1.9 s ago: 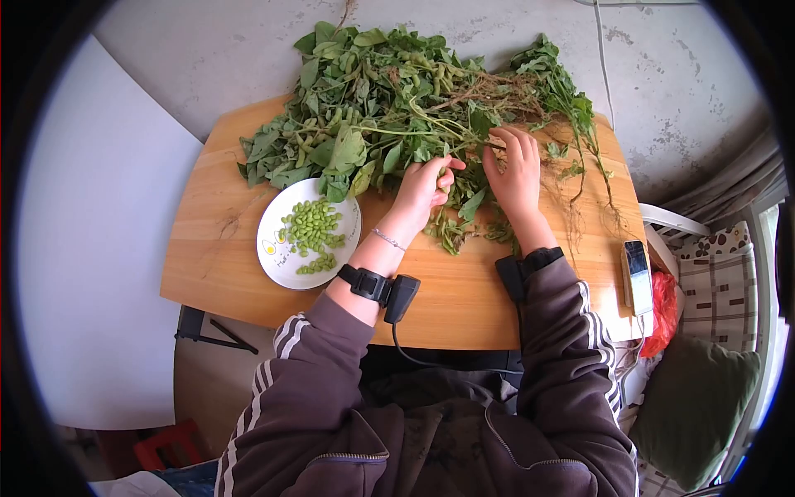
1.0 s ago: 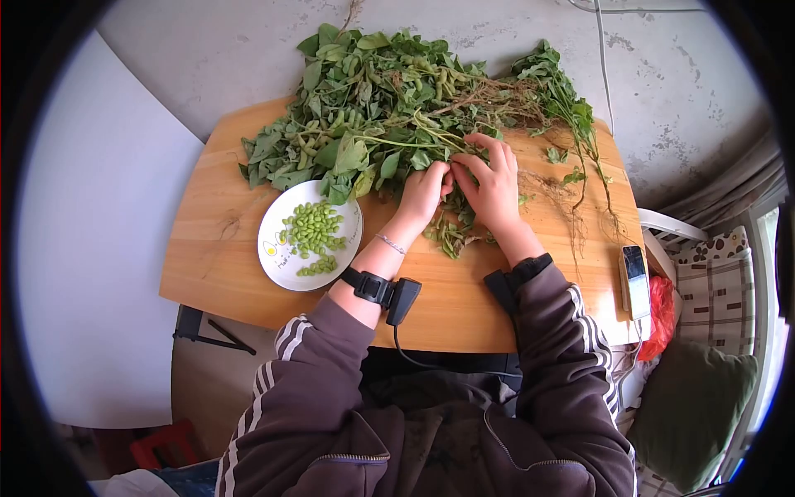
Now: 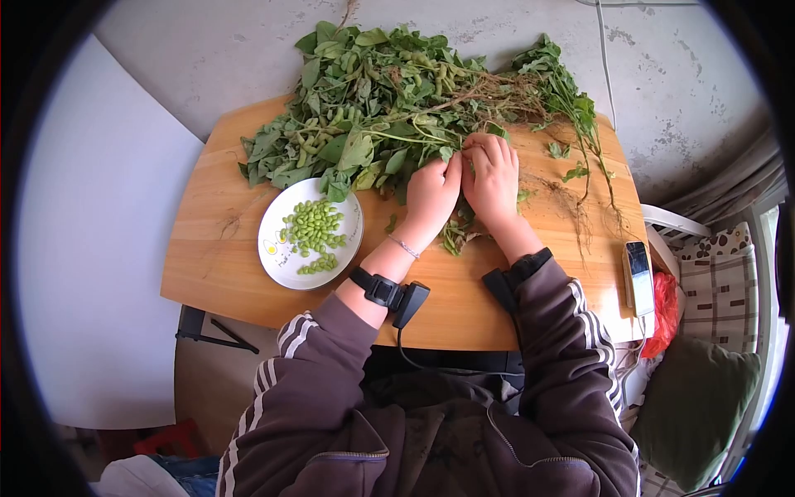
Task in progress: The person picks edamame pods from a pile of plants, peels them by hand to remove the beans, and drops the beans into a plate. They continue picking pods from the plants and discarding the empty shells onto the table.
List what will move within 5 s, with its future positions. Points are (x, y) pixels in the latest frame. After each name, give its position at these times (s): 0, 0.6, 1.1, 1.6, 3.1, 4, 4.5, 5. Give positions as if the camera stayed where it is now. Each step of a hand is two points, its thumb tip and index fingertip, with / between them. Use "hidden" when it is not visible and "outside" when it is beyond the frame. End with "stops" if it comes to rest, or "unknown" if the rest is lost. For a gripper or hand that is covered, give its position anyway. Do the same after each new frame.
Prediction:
leafy edamame plant: (432, 140) (432, 142) (432, 143) (431, 144) (431, 139) (445, 131) (528, 66) (579, 87)
left hand: (459, 156)/(452, 176) (415, 137)/(421, 164) (430, 149)/(429, 159) (437, 151)/(437, 159) (434, 147)/(453, 156) (422, 140)/(430, 159) (445, 156)/(440, 175) (442, 158)/(439, 175)
right hand: (465, 158)/(468, 157) (466, 155)/(473, 157) (460, 158)/(470, 159) (460, 162)/(466, 157) (469, 150)/(476, 137) (504, 153)/(514, 145) (557, 130)/(564, 108) (592, 146)/(599, 133)

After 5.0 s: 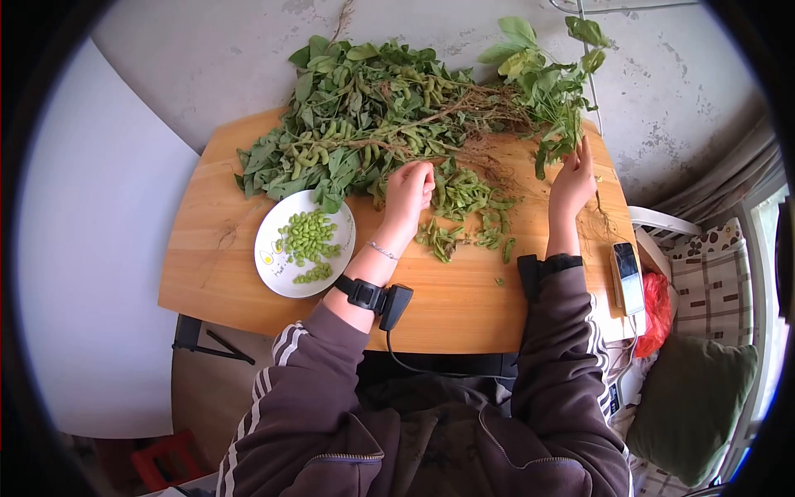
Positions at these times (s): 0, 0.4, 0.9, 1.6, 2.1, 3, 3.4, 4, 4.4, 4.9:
leafy edamame plant: (562, 94) (556, 110) (550, 115) stops
handful of green edamame pods: hidden (417, 185) (420, 185) (441, 193) (439, 193) (428, 181) (435, 193) stops
single green edamame pod: hidden hidden hidden hidden (450, 188) (464, 169) (466, 173) stops
left hand: (430, 169)/(427, 184) (423, 163)/(425, 175) (414, 153)/(433, 168) (438, 158)/(452, 176) (431, 152)/(448, 175) (457, 173)/(453, 167) (462, 181)/(459, 168) (464, 186)/(460, 177) (465, 186)/(459, 182) (468, 190)/(462, 187)
right hand: (575, 152)/(582, 138) (562, 163)/(564, 151) (493, 155)/(494, 147) (444, 202)/(452, 189) (455, 189)/(454, 184) (477, 170)/(473, 166) (482, 171)/(478, 172) (475, 168)/(477, 187) (471, 173)/(475, 192) (470, 175)/(474, 192)

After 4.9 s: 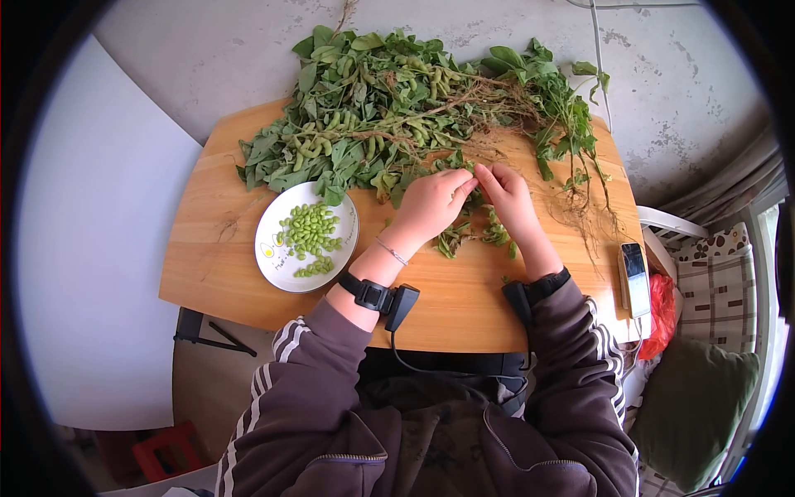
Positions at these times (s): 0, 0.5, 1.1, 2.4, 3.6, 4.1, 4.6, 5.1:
handful of green edamame pods: (443, 186) (444, 183) (440, 178) (432, 175) (431, 174) (431, 175) (440, 179) (437, 178)
left hand: (475, 185)/(469, 181) (473, 178)/(471, 191) (464, 167)/(462, 167) (465, 170)/(465, 171) (459, 174)/(457, 175) (456, 172)/(460, 174) (471, 180)/(464, 172) (466, 176)/(461, 166)
right hand: (478, 169)/(481, 187) (481, 169)/(479, 183) (475, 175)/(475, 186) (474, 176)/(478, 169) (472, 180)/(468, 175) (478, 174)/(469, 173) (482, 169)/(477, 168) (483, 167)/(475, 169)

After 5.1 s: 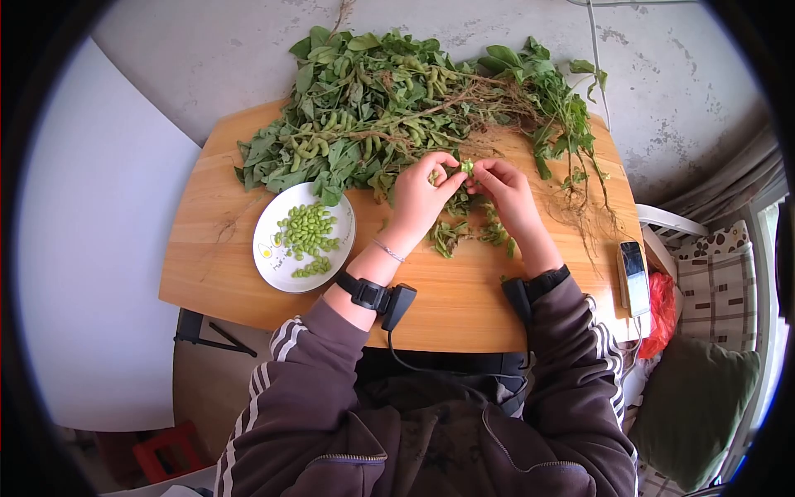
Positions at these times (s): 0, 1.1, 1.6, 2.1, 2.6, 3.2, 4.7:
left hand: (463, 176)/(457, 165) (463, 173)/(459, 165) (476, 189)/(475, 183) (465, 171)/(456, 167) (465, 174)/(458, 169) (464, 173)/(465, 172) (459, 168)/(461, 171)

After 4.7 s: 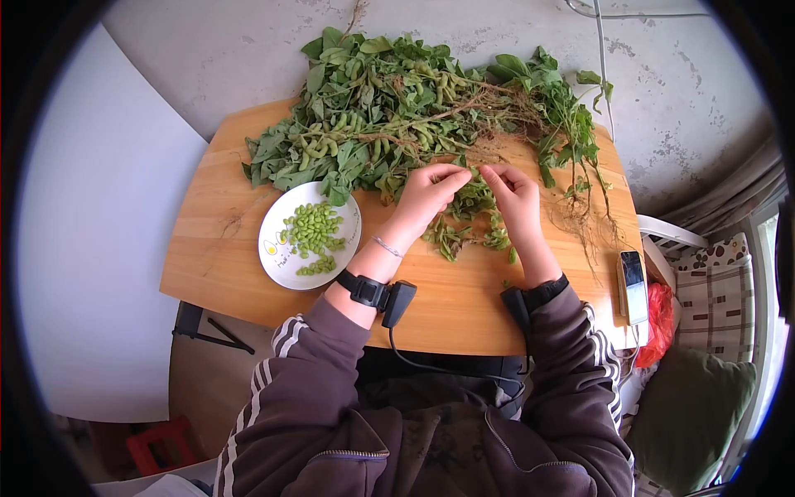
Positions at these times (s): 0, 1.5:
left hand: (466, 174)/(468, 177) (472, 180)/(470, 203)
right hand: (483, 171)/(482, 174) (472, 197)/(475, 199)

